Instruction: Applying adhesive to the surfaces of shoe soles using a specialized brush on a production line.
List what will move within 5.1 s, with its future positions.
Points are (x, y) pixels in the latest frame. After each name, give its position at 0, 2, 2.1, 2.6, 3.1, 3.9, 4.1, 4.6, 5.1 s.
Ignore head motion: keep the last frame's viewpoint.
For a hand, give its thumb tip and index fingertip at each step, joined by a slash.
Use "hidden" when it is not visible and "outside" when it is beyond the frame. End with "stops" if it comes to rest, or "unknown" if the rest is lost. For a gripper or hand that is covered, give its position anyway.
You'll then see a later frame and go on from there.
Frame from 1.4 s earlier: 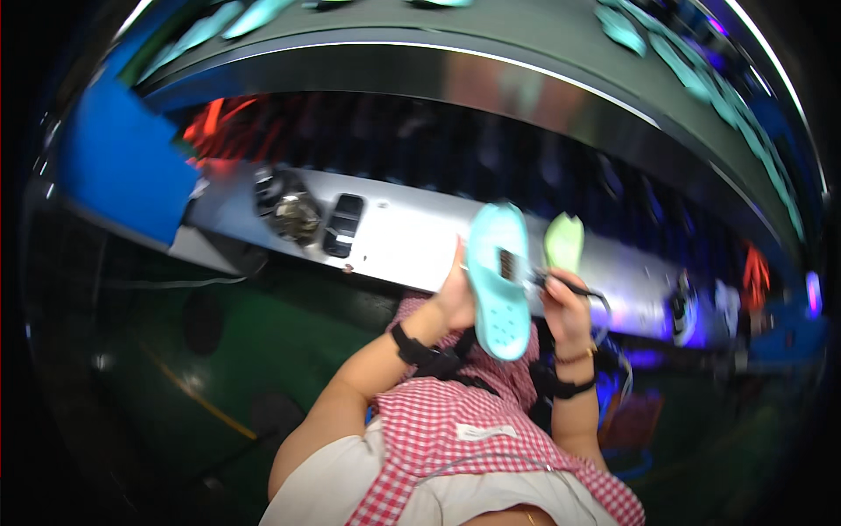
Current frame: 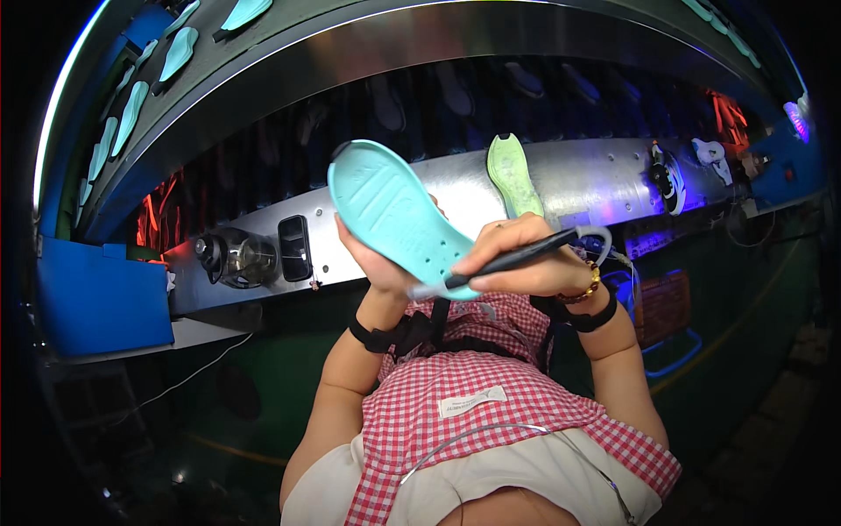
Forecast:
black adhesive brush with feed tube: (499, 262) (550, 272) (531, 264) (552, 279) (483, 251) (509, 277) (497, 235) (492, 255) (509, 240)
turquoise shoe sole: (398, 220) (457, 237) (454, 233) (428, 235) (421, 240) (374, 217) (383, 193) (393, 154) (414, 138)
left hand: (342, 209)/(411, 180) (406, 224)/(440, 232) (400, 221)/(435, 226) (357, 224)/(396, 212) (346, 211)/(415, 187) (274, 213)/(359, 162) (290, 181)/(361, 143) (339, 195)/(402, 155) (350, 181)/(407, 150)
right hand: (478, 284)/(465, 269) (530, 303)/(515, 295) (523, 282)/(510, 270) (538, 303)/(527, 286) (471, 264)/(463, 245) (497, 302)/(482, 285) (497, 243)/(485, 228) (476, 270)/(462, 252) (489, 260)/(477, 239)

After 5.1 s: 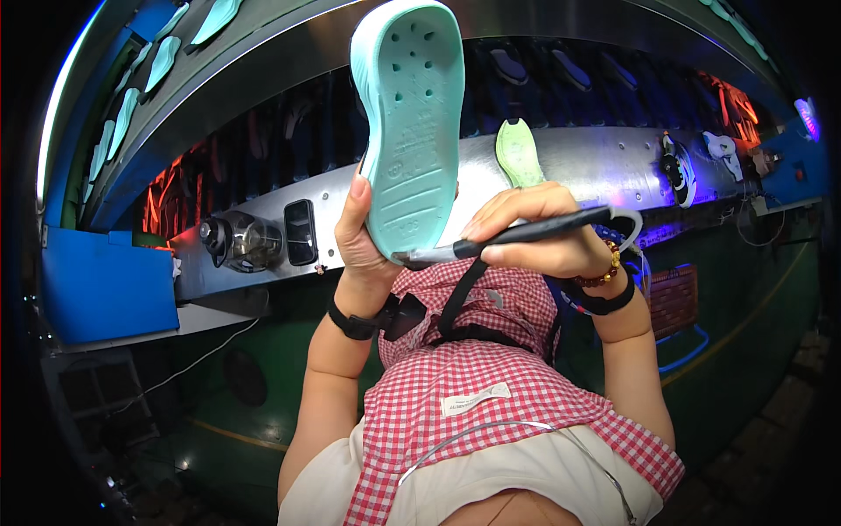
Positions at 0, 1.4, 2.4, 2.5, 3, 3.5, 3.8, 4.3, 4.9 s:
black adhesive brush with feed tube: (510, 237) (526, 168) (563, 188) (569, 189) (577, 198) (565, 191) (568, 177) (550, 215) (451, 211)
turquoise shoe sole: (411, 131) (440, 180) outside stops
turquoise shoe sole: hidden hidden outside outside outside outside (405, 2) (436, 218) (436, 240)
left hand: (347, 176)/(407, 140) (408, 184)/(445, 181) outside outside outside outside (382, 39)/(349, 25) (411, 205)/(458, 195) (379, 223)/(422, 198)
right hand: (489, 256)/(477, 235) (517, 170)/(507, 158) (582, 187)/(570, 175) (581, 188)/(569, 177) (588, 200)/(572, 196) (581, 192)/(564, 183) (578, 179)/(573, 167) (555, 226)/(553, 204) (432, 220)/(428, 202)

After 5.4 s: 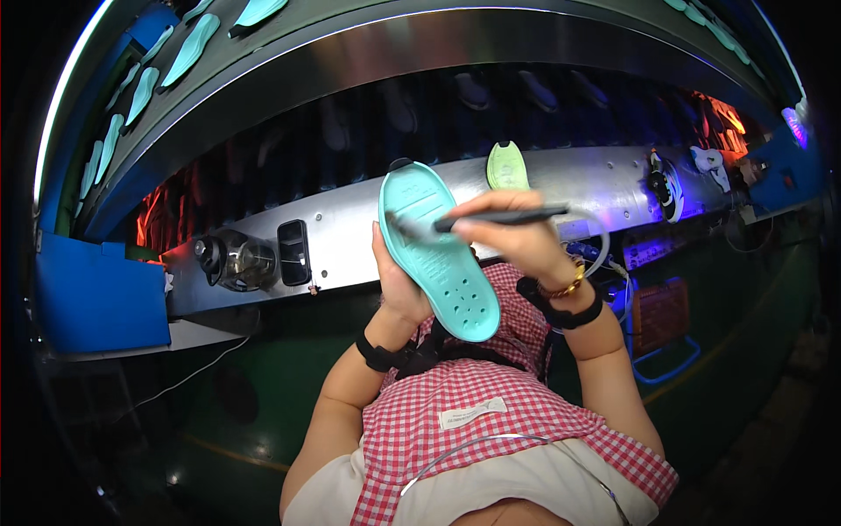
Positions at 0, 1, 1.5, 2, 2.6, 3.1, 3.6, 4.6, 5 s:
black adhesive brush with feed tube: (484, 220) (510, 281) (488, 255) (528, 291) (532, 267) (506, 250) (496, 257) (493, 258) (493, 270)
turquoise shoe sole: (436, 250) (365, 202) (398, 180) (472, 228) (440, 260) (418, 248) (404, 241) (387, 181) (405, 174)
left hand: (369, 226)/(434, 203) (277, 209)/(374, 162) (348, 217)/(413, 182) (410, 225)/(456, 221) (373, 252)/(413, 253) (363, 215)/(433, 201) (336, 223)/(415, 188) (342, 212)/(396, 172) (351, 206)/(411, 172)
right hand: (461, 234)/(453, 214) (493, 296)/(482, 279) (488, 259)/(474, 243) (511, 319)/(499, 303) (527, 283)/(516, 265) (489, 260)/(481, 244) (474, 279)/(465, 255) (477, 268)/(465, 249) (479, 288)/(466, 270)

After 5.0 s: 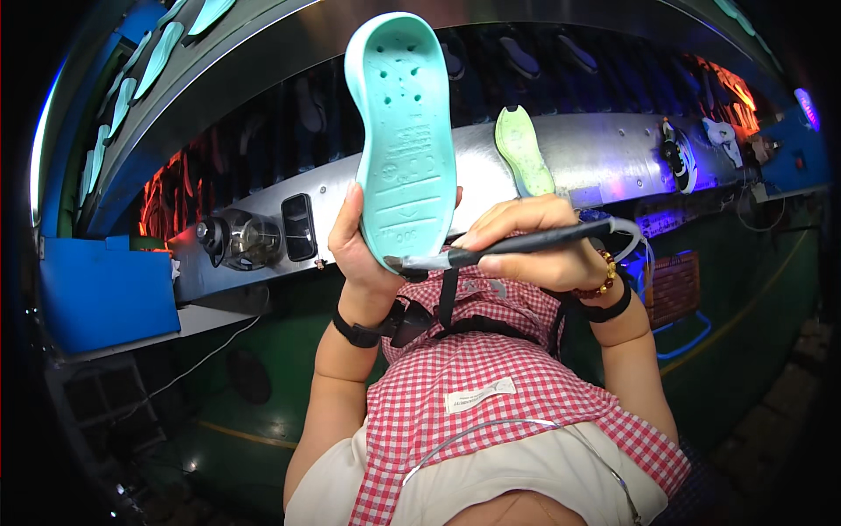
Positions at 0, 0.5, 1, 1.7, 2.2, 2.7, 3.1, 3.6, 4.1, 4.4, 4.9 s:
black adhesive brush with feed tube: (502, 246) (520, 270) (535, 257) (537, 171) (548, 187) (556, 194) (565, 196) (559, 188) (566, 187) (575, 183) (491, 170)
turquoise shoe sole: (403, 145) (469, 192) (439, 222) (449, 196) (402, 171) outside outside stops
turquoise shoe sole: hidden hidden hidden hidden hidden hidden outside outside outside (380, 7) (440, 197)
left hand: (347, 183)/(409, 142) (428, 180)/(459, 176) (423, 201)/(440, 203) (419, 190)/(450, 188) (378, 170)/(404, 161) outside outside outside outside (365, 76)/(373, 59) (367, 183)/(440, 163)
right hand: (487, 266)/(473, 247) (511, 290)/(492, 279) (530, 268)/(508, 259) (520, 172)/(512, 162) (550, 192)/(539, 171) (560, 191)/(547, 177) (567, 195)/(557, 186) (556, 189)/(548, 178) (559, 192)/(557, 177) (573, 188)/(568, 173) (487, 174)/(476, 163)

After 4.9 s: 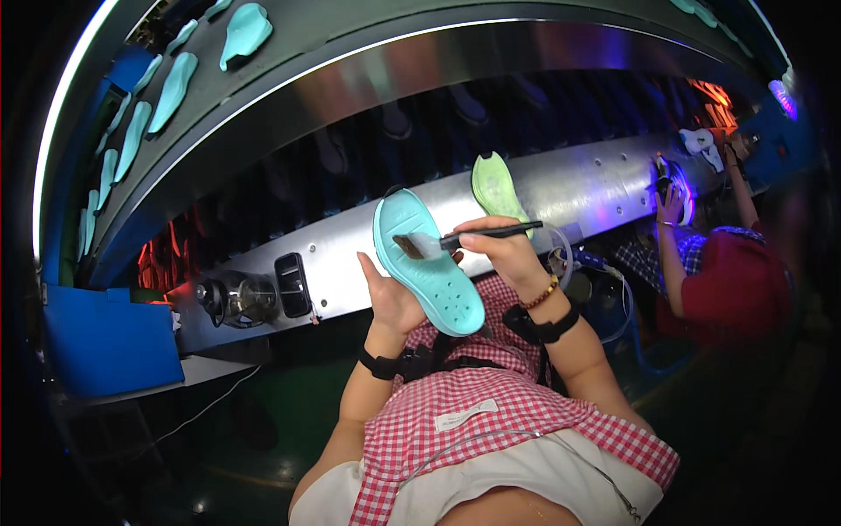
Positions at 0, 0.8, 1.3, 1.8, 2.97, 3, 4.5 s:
black adhesive brush with feed tube: (470, 237) (485, 276) (469, 279) (489, 274) (524, 306) (527, 303) (483, 266)
turquoise shoe sole: (426, 262) (411, 271) (412, 264) (356, 251) (455, 274) (453, 272) (396, 259)
left hand: (357, 254)/(423, 229) (353, 256)/(412, 236) (348, 254)/(408, 226) (292, 262)/(346, 210) (424, 264)/(449, 252) (419, 265)/(445, 253) (335, 248)/(395, 210)
right hand: (467, 242)/(457, 231) (471, 295)/(460, 281) (460, 298)/(447, 282) (481, 300)/(469, 279) (510, 327)/(492, 318) (516, 326)/(497, 317) (462, 288)/(452, 268)

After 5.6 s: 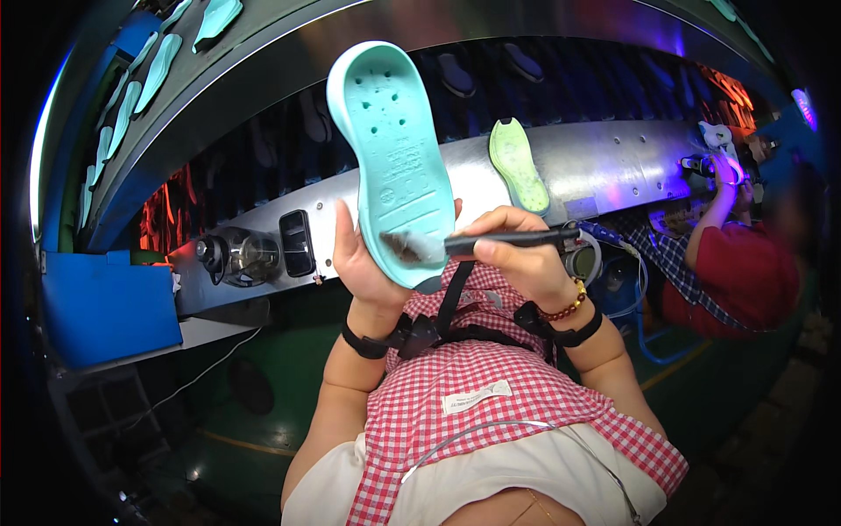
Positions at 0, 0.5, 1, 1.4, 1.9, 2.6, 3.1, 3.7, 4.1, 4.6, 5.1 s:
black adhesive brush with feed tube: (484, 242) (494, 240) (509, 254) (549, 255) (555, 241) (519, 260) (480, 220) (449, 217) (562, 204) (545, 209) (533, 198)
turquoise shoe sole: (392, 164) (389, 143) (471, 193) (463, 221) (428, 206) (431, 196) (426, 187) (419, 191) (369, 127) outside outside
left hand: (333, 203)/(406, 160) (334, 184)/(383, 146) (418, 177)/(452, 169) (428, 201)/(453, 196) (373, 210)/(404, 189) (381, 219)/(409, 179) (391, 206)/(416, 175) (395, 205)/(415, 179) (304, 177)/(345, 121) outside outside
right hand: (478, 248)/(466, 233) (481, 251)/(468, 231) (496, 278)/(477, 267) (537, 274)/(514, 267) (555, 260)/(538, 241) (525, 272)/(510, 251) (474, 228)/(466, 214) (444, 229)/(441, 199) (611, 203)/(578, 195) (581, 206)/(554, 201) (561, 200)/(540, 191)

